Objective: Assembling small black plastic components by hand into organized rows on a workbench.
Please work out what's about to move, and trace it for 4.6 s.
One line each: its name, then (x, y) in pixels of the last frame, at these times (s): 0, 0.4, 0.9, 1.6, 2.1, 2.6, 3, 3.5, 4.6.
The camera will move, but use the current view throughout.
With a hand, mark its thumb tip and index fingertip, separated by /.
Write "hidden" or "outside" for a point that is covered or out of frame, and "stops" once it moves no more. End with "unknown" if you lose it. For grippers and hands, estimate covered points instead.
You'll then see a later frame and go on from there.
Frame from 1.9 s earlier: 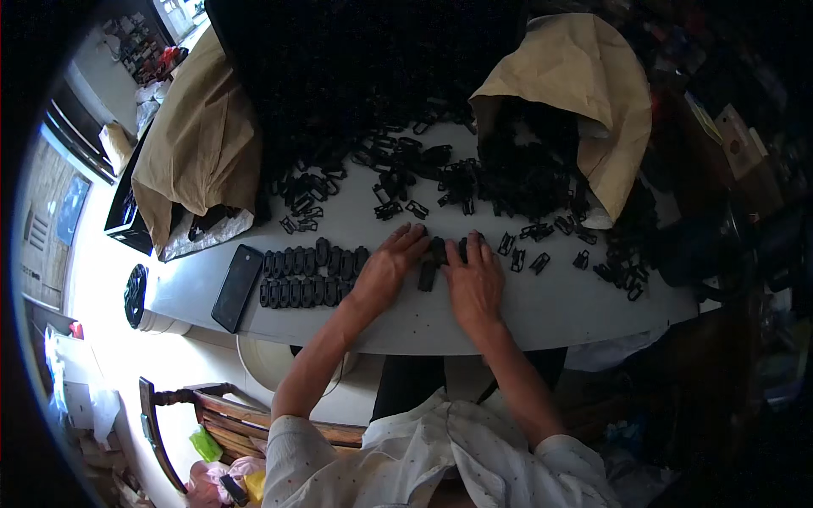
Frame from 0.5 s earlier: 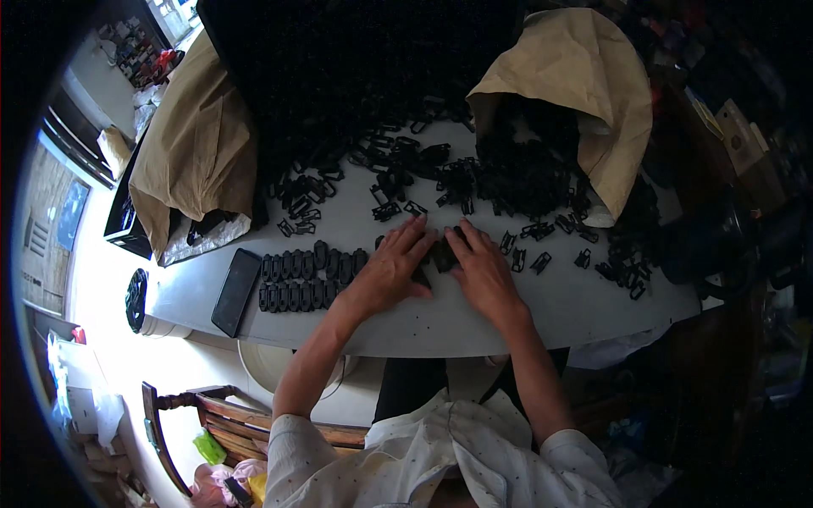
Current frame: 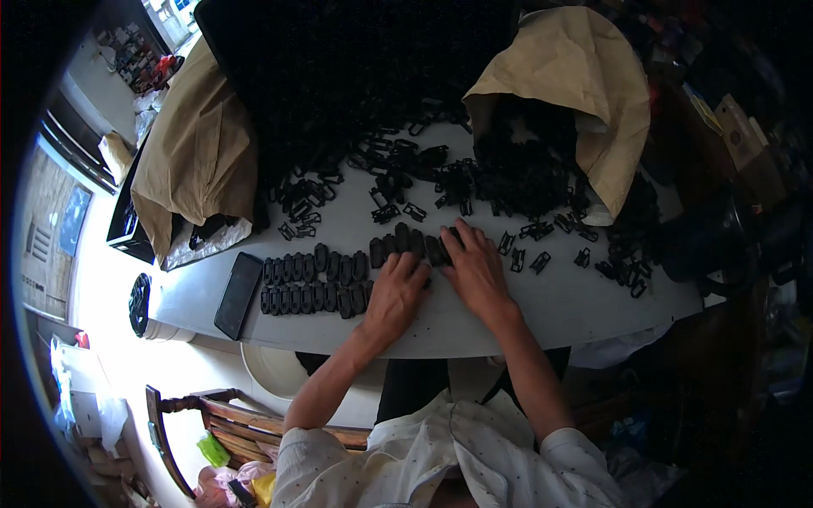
black plastic buckle shell: hidden hidden hidden hidden hidden hidden (576, 257) (601, 263) (579, 305)
black slotted plastic insert: hidden hidden hidden hidden hidden hidden (524, 258) (513, 275) (522, 311)
left hand: (422, 292)/(425, 271) (406, 289)/(425, 273) (428, 269)/(430, 223) (378, 269)/(390, 225) (374, 264)/(397, 234) (459, 283)/(483, 262) (511, 293)/(530, 277) (503, 281)/(518, 270) (514, 316)/(528, 299)
right hand: (445, 269)/(444, 229) (440, 302)/(432, 276) (480, 260)/(486, 239) (448, 269)/(444, 234) (446, 275)/(441, 240) (533, 274)/(525, 253) (574, 268)/(578, 254) (602, 269)/(606, 253) (570, 315)/(568, 283)

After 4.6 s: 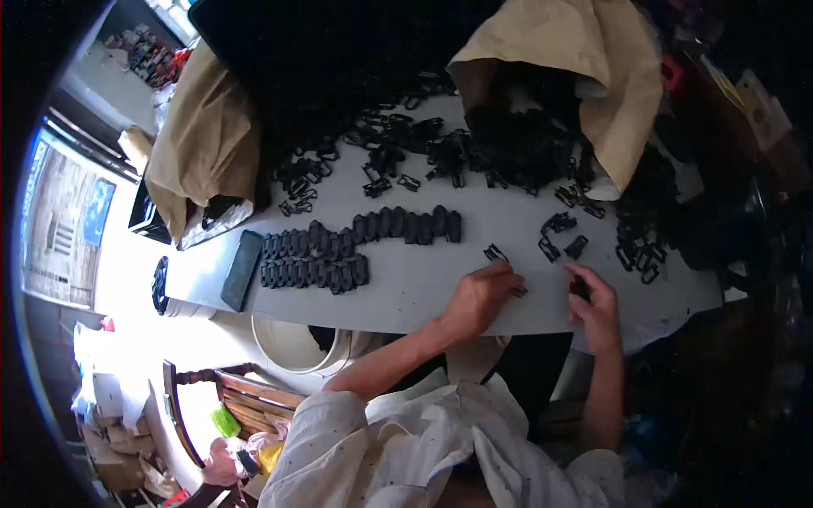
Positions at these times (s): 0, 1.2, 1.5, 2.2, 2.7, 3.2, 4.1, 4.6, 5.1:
black plastic buckle shell: (579, 287) (500, 290) (498, 293) (483, 298) stops
black plastic buckle shell: hidden hidden hidden hidden (622, 249) (620, 254) (516, 273) (495, 271) hidden
black slotted plastic insert: (495, 255) (495, 255) (495, 255) (499, 257) (495, 273) (497, 277) (498, 275) hidden hidden
black slotted plastic insert: (518, 291) (486, 292) hidden hidden hidden hidden hidden hidden hidden
left hand: (509, 296)/(525, 278) (488, 299)/(496, 280) (485, 303)/(496, 282) (490, 263)/(500, 248) (498, 259)/(509, 248) (486, 274)/(505, 256) (497, 279)/(508, 259) (485, 279)/(498, 258) (519, 256)/(540, 242)
right hand: (572, 298)/(572, 263) (515, 307)/(515, 287) (513, 307)/(510, 290) (611, 263)/(610, 242) (622, 260)/(628, 242) (617, 266)/(623, 254) (524, 289)/(532, 265) (505, 289)/(509, 269) (616, 487)/(620, 477)

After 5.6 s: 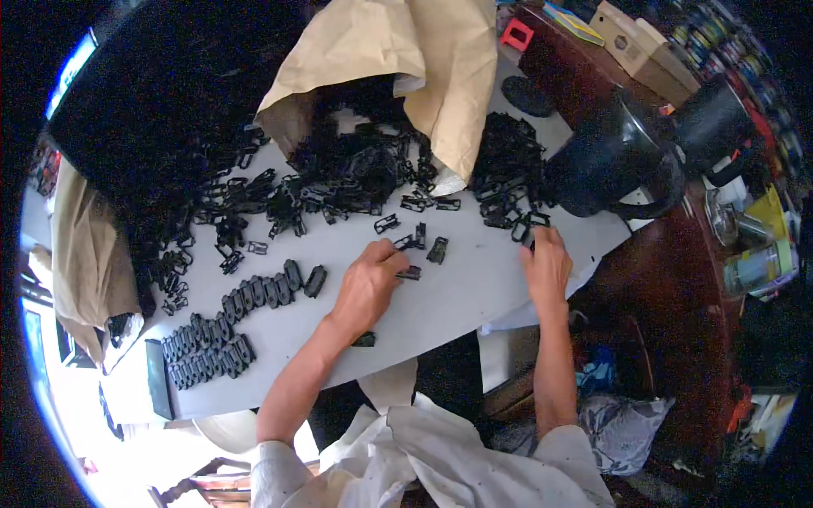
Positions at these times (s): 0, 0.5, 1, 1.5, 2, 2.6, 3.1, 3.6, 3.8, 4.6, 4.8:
black plastic buckle shell: (363, 339) (363, 339) (363, 339) (363, 339) (363, 339) (363, 339) (339, 345) (263, 341) (251, 344) (254, 344) hidden
black plastic buckle shell: hidden hidden (364, 320) (364, 320) (364, 320) (364, 320) (341, 327) (275, 330) (266, 332) (261, 332) hidden
black plastic buckle shell: (528, 241) (498, 253) (466, 275) (450, 282) (393, 286) (382, 289) (347, 317) (285, 329) (279, 333) (272, 327) hidden
black slotted plastic insert: (409, 272) (396, 273) (390, 270) (384, 280) (380, 284) hidden hidden hidden hidden hidden hidden
assembled black buckle: (315, 281) (315, 281) (315, 281) (315, 281) (315, 281) (315, 281) (315, 281) (315, 281) (315, 281) (307, 270) (302, 270)
left hand: (393, 279)/(401, 264) (389, 287)/(389, 267) (389, 280)/(391, 256) (382, 289)/(390, 268) (379, 297)/(384, 276) (343, 329)/(339, 313) (340, 376)/(333, 348) (276, 375)/(267, 351) (272, 381)/(261, 353) (304, 358)/(298, 331) (306, 336)/(301, 309)
right hand: (525, 248)/(534, 233) (516, 260)/(516, 255) (482, 263)/(484, 260) (457, 293)/(453, 271) (411, 297)/(404, 274) (398, 301)/(391, 281) (358, 328)/(354, 305) (307, 339)/(295, 312) (304, 338)/(288, 314) (326, 283)/(314, 252) (321, 281)/(307, 253)

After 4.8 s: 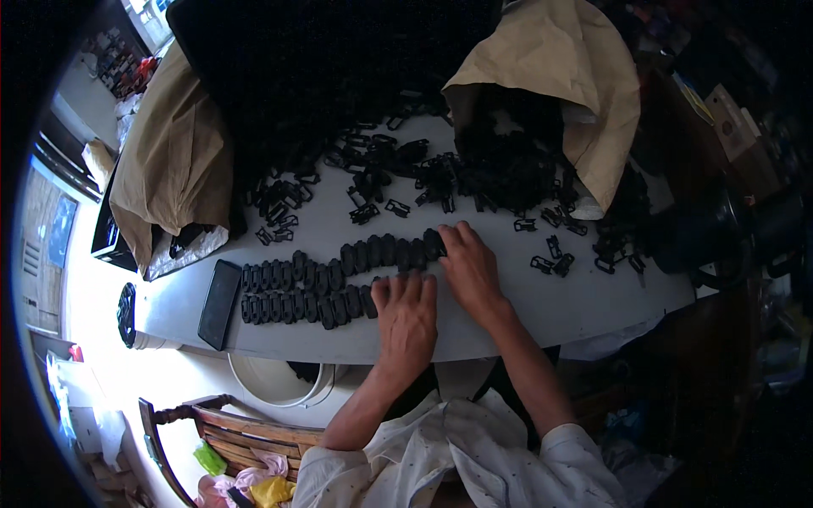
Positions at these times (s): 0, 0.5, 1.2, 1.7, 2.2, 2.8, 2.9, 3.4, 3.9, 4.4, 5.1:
black plastic buckle shell: hidden hidden hidden (589, 277) (555, 296) (516, 297) (508, 301) (510, 321) stops
black plastic buckle shell: hidden hidden hidden hidden hidden hidden hidden hidden (596, 248) (575, 285) (537, 268)
black slotted plastic insert: (541, 264) (541, 264) (517, 290) (516, 293) (514, 295) (505, 296) hidden hidden hidden hidden hidden
black slotted plastic insert: (554, 246) (554, 246) (554, 246) (554, 246) (554, 246) (554, 246) (554, 246) (550, 244) (525, 266) (520, 271) (534, 268)
left hand: (427, 305)/(431, 278) (426, 292)/(437, 267) (505, 297)/(515, 278) (493, 298)/(505, 274) (499, 306)/(506, 285) (503, 308)/(510, 286) (496, 311)/(507, 286) (517, 275)/(532, 258) (510, 276)/(521, 256) (507, 281)/(517, 264) (532, 288)/(538, 262)
right hand: (446, 259)/(443, 228) (492, 253)/(491, 236) (530, 295)/(536, 280) (579, 289)/(585, 281) (551, 307)/(556, 287) (521, 309)/(520, 293) (516, 317)/(514, 296) (554, 253)/(560, 244) (595, 258)/(600, 245) (574, 286)/(579, 278) (542, 277)/(554, 257)

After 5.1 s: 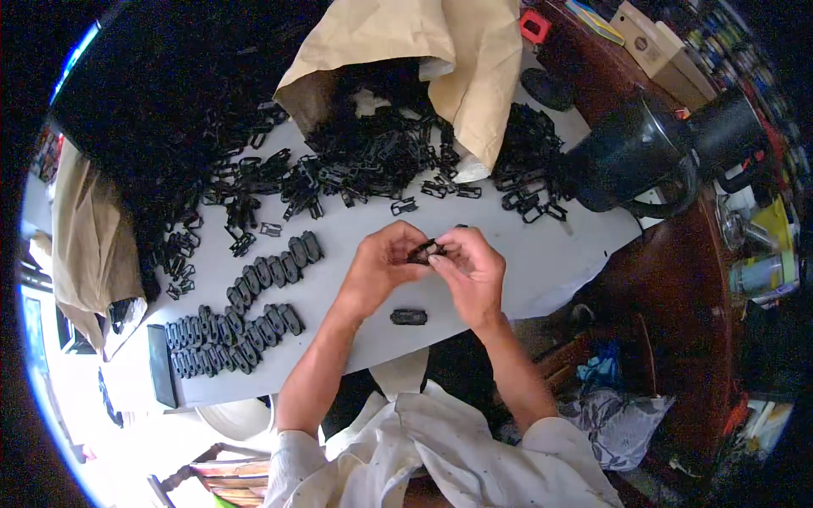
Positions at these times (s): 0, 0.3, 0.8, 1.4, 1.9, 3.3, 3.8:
black plastic buckle shell: (428, 251) (420, 252) (413, 259) (412, 262) (412, 271) stops
black plastic buckle piece: (459, 237) (459, 237) (459, 237) (459, 237) (461, 232) (440, 229) (440, 232)
left hand: (427, 275)/(426, 245) (411, 272)/(413, 244) (399, 270)/(400, 253) (400, 274)/(403, 255) (396, 263)/(405, 239) (436, 249)/(429, 234) (438, 232)/(431, 227)
right hand: (435, 260)/(441, 235) (432, 262)/(430, 239) (426, 271)/(425, 251) (432, 274)/(429, 258) (467, 232)/(471, 220) (438, 237)/(442, 222) (438, 240)/(459, 243)

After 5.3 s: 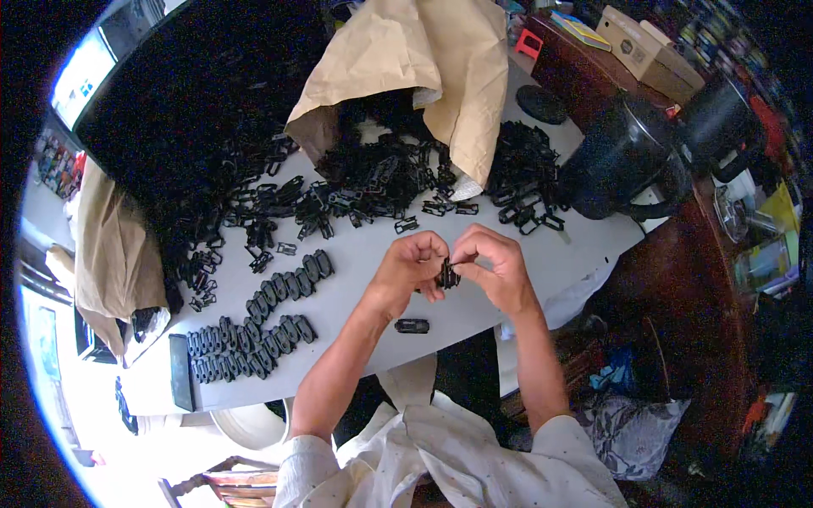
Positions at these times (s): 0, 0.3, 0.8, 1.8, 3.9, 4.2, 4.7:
black plastic buckle piece: (447, 273) (445, 276) (452, 268) (470, 242) (438, 261) (429, 265) (420, 263)
left hand: (446, 258)/(446, 258) (445, 256)/(442, 262) (448, 250)/(449, 254) (424, 243)/(417, 235) (424, 265)/(428, 254) (388, 240)/(392, 223) (385, 242)/(389, 232)
right hand: (456, 266)/(460, 259) (461, 278)/(463, 272) (462, 270)/(466, 258) (476, 235)/(472, 230) (451, 271)/(445, 253) (439, 279)/(433, 255) (428, 270)/(426, 255)

